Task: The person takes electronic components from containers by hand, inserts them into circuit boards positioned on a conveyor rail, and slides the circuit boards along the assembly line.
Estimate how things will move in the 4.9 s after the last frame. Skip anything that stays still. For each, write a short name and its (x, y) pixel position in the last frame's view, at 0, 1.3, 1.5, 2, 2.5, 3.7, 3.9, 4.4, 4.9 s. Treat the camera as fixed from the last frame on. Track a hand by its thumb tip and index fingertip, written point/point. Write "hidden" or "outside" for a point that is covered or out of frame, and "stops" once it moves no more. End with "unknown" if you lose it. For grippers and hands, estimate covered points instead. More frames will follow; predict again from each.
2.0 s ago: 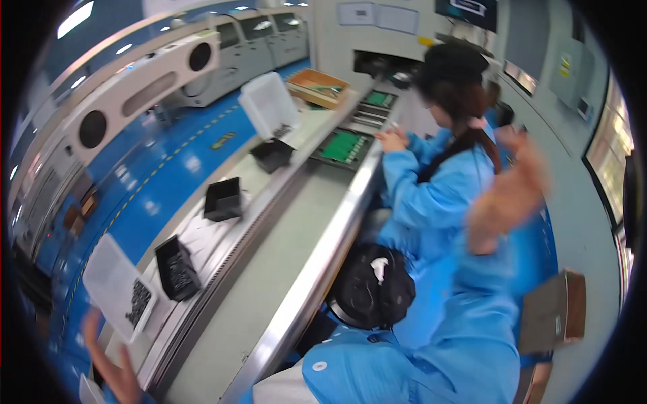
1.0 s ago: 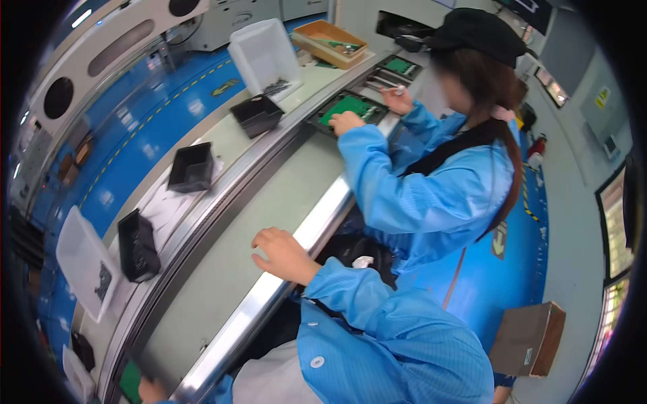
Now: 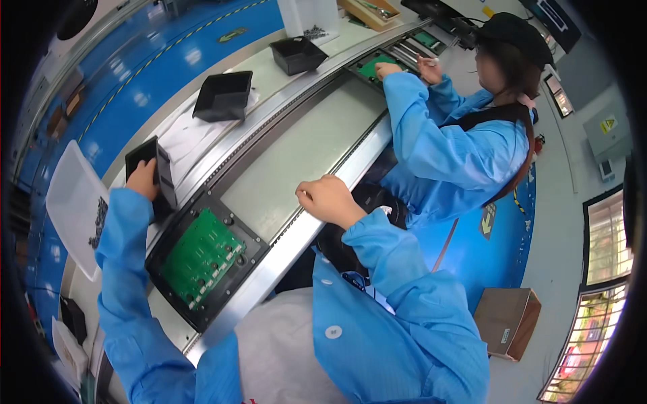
green circuit board in black carrier: (202, 259) (216, 250) (206, 266) (188, 274) stops
handful of small black capacitors: hidden (130, 239) (151, 282) (179, 283) (185, 291) hidden hidden hidden hidden
left hand: (155, 183)/(156, 162) (123, 224)/(128, 223) (141, 266)/(147, 263) (162, 279)/(179, 263) (169, 284)/(187, 269) (178, 298)/(188, 291) (174, 291)/(185, 287) (183, 304)/(187, 306) (178, 317)/(181, 316)
right hand: (306, 195)/(306, 193) (247, 216)/(263, 207) (233, 234)/(248, 225) (191, 264)/(183, 262) (201, 275)/(193, 274) (182, 294)/(185, 291) (180, 283)/(184, 282) (188, 289)/(191, 290) (176, 296)/(185, 295)

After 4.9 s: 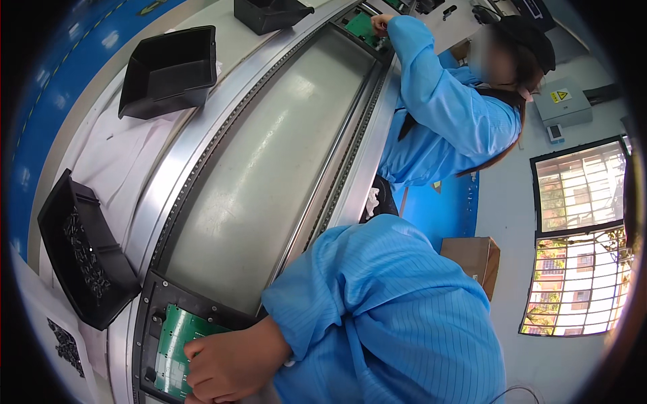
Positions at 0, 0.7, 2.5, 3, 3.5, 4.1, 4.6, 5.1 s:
handful of small black capacitors: hidden hidden hidden hidden hidden outside outside (232, 399)
right hand: outside/(221, 397) outside/(219, 402) (225, 317)/(220, 324) (223, 320)/(216, 327) (223, 317)/(216, 322) (218, 318)/(213, 323) (219, 310)/(213, 318) (220, 351)/(206, 360)

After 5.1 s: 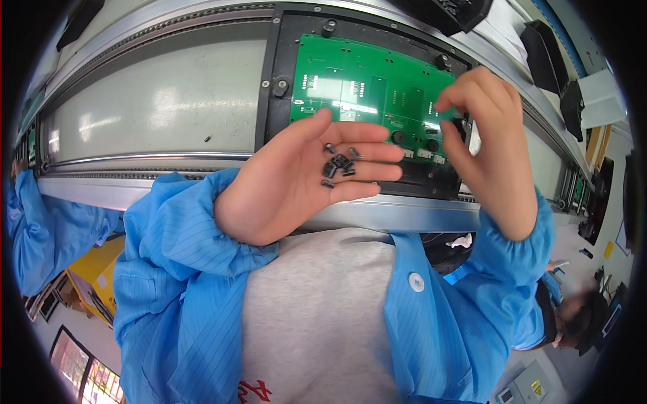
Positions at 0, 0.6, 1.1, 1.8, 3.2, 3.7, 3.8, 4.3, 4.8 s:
handful of small black capacitors: (340, 165) (339, 168) (318, 173) (315, 182) hidden hidden hidden hidden (278, 193)
small black capacitor: hidden hidden (366, 183) hidden (402, 124) (403, 124) (403, 124) (402, 125) (406, 130)
left hand: (324, 111)/(384, 136) (311, 103)/(377, 120) (350, 191)/(357, 183) (343, 196)/(349, 210) (327, 183)/(333, 205) unknown
right hand: (448, 136)/(441, 118) (378, 164)/(375, 151) (371, 190)/(377, 175) (384, 194)/(384, 179) (420, 131)/(416, 126) (423, 128)/(418, 121) (423, 127)/(419, 121) (419, 123)/(419, 120) (418, 111)/(436, 118)

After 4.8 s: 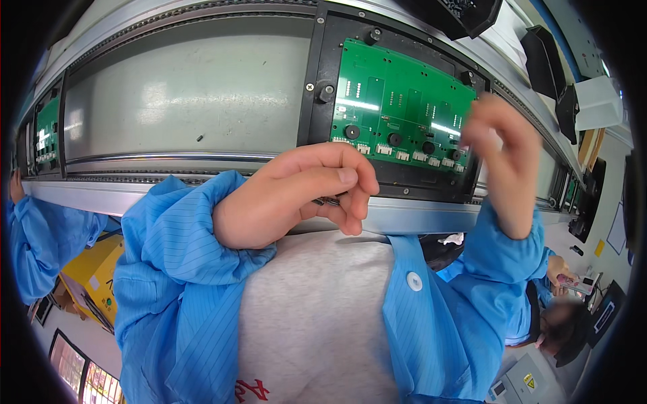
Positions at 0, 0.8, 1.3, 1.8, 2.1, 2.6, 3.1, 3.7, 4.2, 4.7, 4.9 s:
handful of small black capacitors: (329, 200) (352, 192) (315, 191) (310, 194) (315, 197) (321, 203) (317, 202) (311, 200) (314, 204) (304, 202) (303, 202)
left hand: (359, 174)/(371, 190) (375, 164)/(383, 184) (340, 172)/(363, 189) (331, 165)/(349, 184) unknown
right hand: (461, 129)/(472, 136) (595, 280)/(540, 321) outside/(341, 383) (490, 367)/(474, 328) (445, 376)/(448, 337) (452, 370)/(466, 341) (362, 395)/(396, 380) (311, 358)/(353, 367) (292, 345)/(322, 369) (360, 272)/(385, 296) (307, 366)/(321, 392)

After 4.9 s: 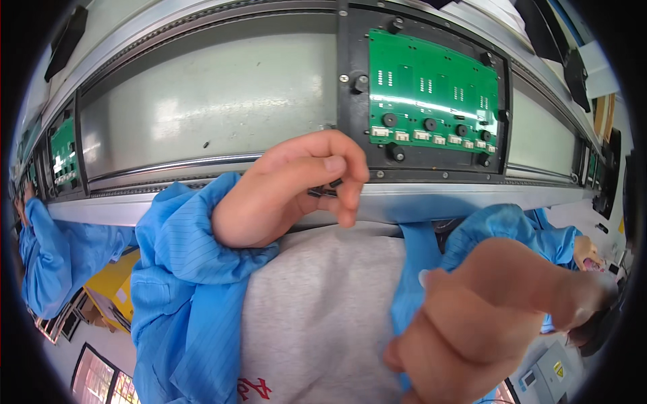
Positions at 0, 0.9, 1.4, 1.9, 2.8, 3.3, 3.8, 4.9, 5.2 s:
handful of small black capacitors: (323, 189) (345, 181) (374, 169) (371, 198) (367, 183) (364, 183) (361, 183) (350, 204) (349, 186)
small black capacitor: hidden hidden hidden (423, 176) (433, 110) (435, 109) (433, 107) (433, 107) (429, 113)
left hand: (343, 152)/(358, 173) (348, 127)/(398, 153) (344, 100)/(409, 114) (398, 153)/(421, 156) (403, 191)/(416, 202) unknown
right hand: (344, 365)/(362, 392) (504, 132)/(510, 142) (412, 178)/(423, 161) (420, 197)/(429, 179) (448, 119)/(448, 117) (450, 114)/(450, 111) (445, 113)/(448, 108) (451, 110)/(450, 106) (453, 123)/(445, 108)

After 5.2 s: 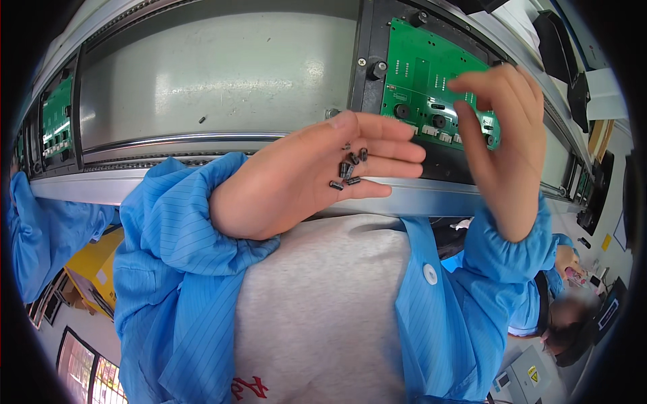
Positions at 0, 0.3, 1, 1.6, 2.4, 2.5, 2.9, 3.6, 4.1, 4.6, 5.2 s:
green circuit board in black carrier: (446, 84) (446, 84) (446, 84) (446, 84) (446, 84) (446, 84) (446, 84) (446, 84) (446, 84) (446, 84) (478, 107)
green circuit board in black carrier: (57, 122) (57, 122) (57, 122) (57, 122) (57, 122) (57, 122) (57, 122) (61, 109) (61, 109) (57, 108) (115, 73)
handful of small black capacitors: (349, 169) (357, 168) (342, 154) (327, 172) hidden hidden hidden hidden hidden hidden hidden
small black capacitor: hidden hidden (385, 169) (415, 99) (418, 100) (415, 97) (415, 96) (413, 93) (410, 100) stops
left hand: (350, 95)/(404, 134) (338, 91)/(404, 123) (379, 173)/(380, 171) (349, 123)/(387, 157) (339, 144)/(372, 160) (332, 149)/(361, 168) (144, 86)/(176, 69) (63, 123)/(67, 125) (69, 132)/(67, 148) (69, 122)/(68, 125) (169, 83)/(152, 100)
right hand: (460, 120)/(455, 104) (398, 157)/(392, 149) (401, 182)/(403, 167) (429, 108)/(429, 102) (434, 104)/(435, 101) (435, 101)/(435, 96) (433, 102)/(433, 97) (436, 100)/(434, 95) (451, 91)/(448, 91) (454, 221)/(459, 209) (436, 171)/(455, 160)

